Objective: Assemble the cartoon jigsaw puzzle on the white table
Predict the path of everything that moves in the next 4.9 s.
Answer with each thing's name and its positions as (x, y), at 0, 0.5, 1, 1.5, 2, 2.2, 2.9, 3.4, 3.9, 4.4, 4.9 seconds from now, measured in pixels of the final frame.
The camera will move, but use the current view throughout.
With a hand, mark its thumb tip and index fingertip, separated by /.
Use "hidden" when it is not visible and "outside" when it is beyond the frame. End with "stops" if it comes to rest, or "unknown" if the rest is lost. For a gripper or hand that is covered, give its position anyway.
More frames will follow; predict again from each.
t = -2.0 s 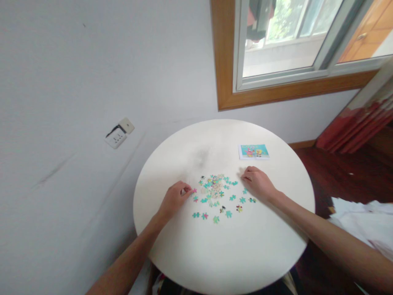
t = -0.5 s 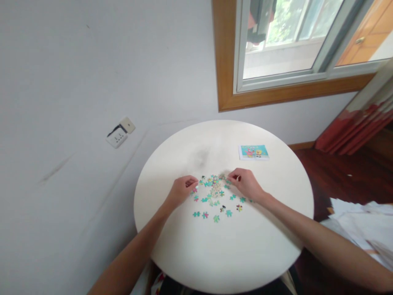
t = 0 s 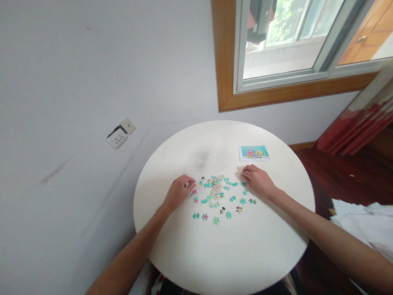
left hand: (195, 185)/(196, 185) (218, 198)/(217, 197) (215, 200)/(215, 196) (213, 197)/(214, 200) (212, 194)/(213, 197) (198, 203)/(198, 205) (208, 192)/(207, 193) (217, 195)/(219, 191) (220, 194)/(220, 196) (195, 191)/(197, 191) (181, 203)/(184, 202)
right hand: (244, 177)/(241, 181) (221, 197)/(219, 199) (253, 185)/(250, 188) (259, 188)/(255, 191) (225, 209)/(227, 213) (233, 199)/(232, 205) (218, 190)/(219, 191) (223, 193)/(221, 195) (258, 173)/(253, 175) (226, 188)/(225, 189) (220, 191)/(218, 195)

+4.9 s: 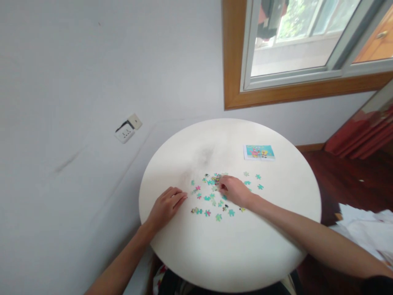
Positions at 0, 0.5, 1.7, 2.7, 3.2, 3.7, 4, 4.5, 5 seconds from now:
left hand: (184, 198)/(188, 197) (204, 182)/(207, 182) (213, 179)/(216, 177) (214, 171)/(216, 172) (216, 177)/(217, 175) (217, 170)/(218, 171) (207, 170)/(210, 167) (216, 177)/(218, 175) (220, 191)/(222, 187)
right hand: (223, 189)/(222, 192) (215, 188)/(215, 192) (233, 166)/(233, 170) (232, 169)/(230, 169) (230, 170)/(228, 170) (231, 173)/(226, 176) (234, 177)/(233, 178) (227, 184)/(227, 183) (229, 188)/(228, 191)

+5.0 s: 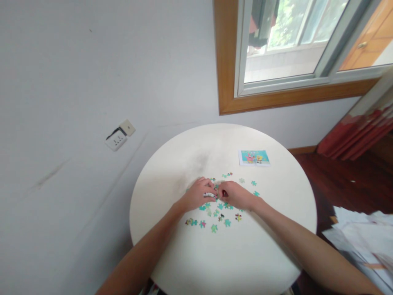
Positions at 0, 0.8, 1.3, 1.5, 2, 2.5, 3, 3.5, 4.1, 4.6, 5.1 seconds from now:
left hand: (216, 201)/(218, 196) (203, 182)/(206, 182) (201, 199)/(207, 189) (203, 201)/(208, 189) (207, 197)/(213, 187) (195, 190)/(197, 178) (203, 203)/(206, 188) (203, 193)/(204, 192) (186, 190)/(186, 181) (199, 200)/(196, 184) (213, 199)/(214, 183)
right hand: (225, 197)/(224, 200) (232, 187)/(224, 191) (235, 178)/(224, 178) (233, 178)/(224, 179) (236, 174)/(230, 175) (234, 170)/(229, 166) (221, 202)/(214, 188) (255, 176)/(248, 170) (238, 197)/(236, 183) (227, 190)/(225, 180) (222, 201)/(213, 185)

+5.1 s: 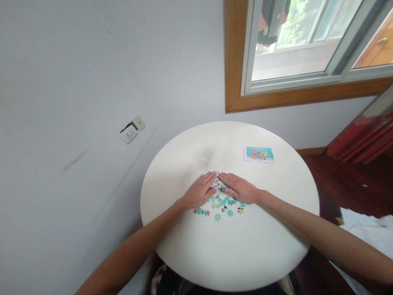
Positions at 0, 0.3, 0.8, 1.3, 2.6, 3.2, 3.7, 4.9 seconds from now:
left hand: (217, 190)/(218, 176) (204, 177)/(207, 168) (216, 178)/(223, 170) (203, 203)/(202, 185) (211, 165)/(210, 165) stops
right hand: (225, 192)/(217, 177) (243, 176)/(236, 167) (248, 176)/(242, 168) (247, 173)/(241, 168) (236, 154)/(231, 158) (231, 156)/(229, 160) (232, 157)/(231, 162) (232, 161)/(230, 164)

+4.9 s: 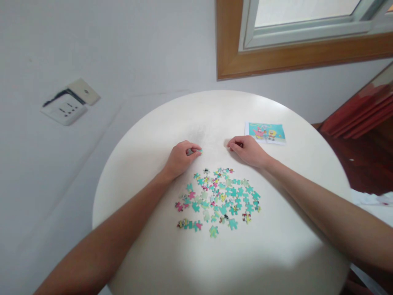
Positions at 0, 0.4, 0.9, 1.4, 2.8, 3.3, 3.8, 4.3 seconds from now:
right hand: (231, 146)/(228, 150) (231, 147)/(228, 151) (230, 148)/(228, 151) (230, 149)/(228, 152) (212, 178)/(202, 176) (210, 192)/(206, 195) (207, 207)/(206, 207) (216, 205)/(205, 209)

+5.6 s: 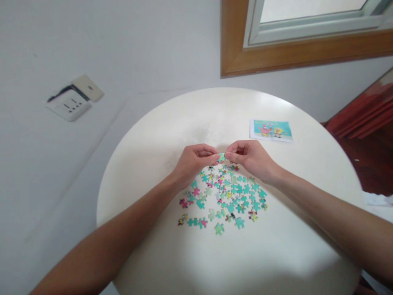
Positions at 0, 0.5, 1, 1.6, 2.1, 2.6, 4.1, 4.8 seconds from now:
turquoise jigsaw piece: (220, 157) (220, 157) (208, 150) (210, 152) stops
light green jigsaw piece: (223, 157) (223, 158) (211, 150) (212, 153) stops
left hand: (221, 158)/(219, 156) (223, 160)/(219, 157) (210, 151)/(206, 148) (208, 152)/(207, 146) (206, 154)/(208, 151) stops
right hand: (223, 155)/(227, 158) (221, 157)/(225, 160) (230, 145)/(229, 153) (231, 144)/(228, 153) (233, 142)/(230, 151) (235, 142)/(231, 149) (235, 173)/(230, 174) (236, 174)/(231, 173)

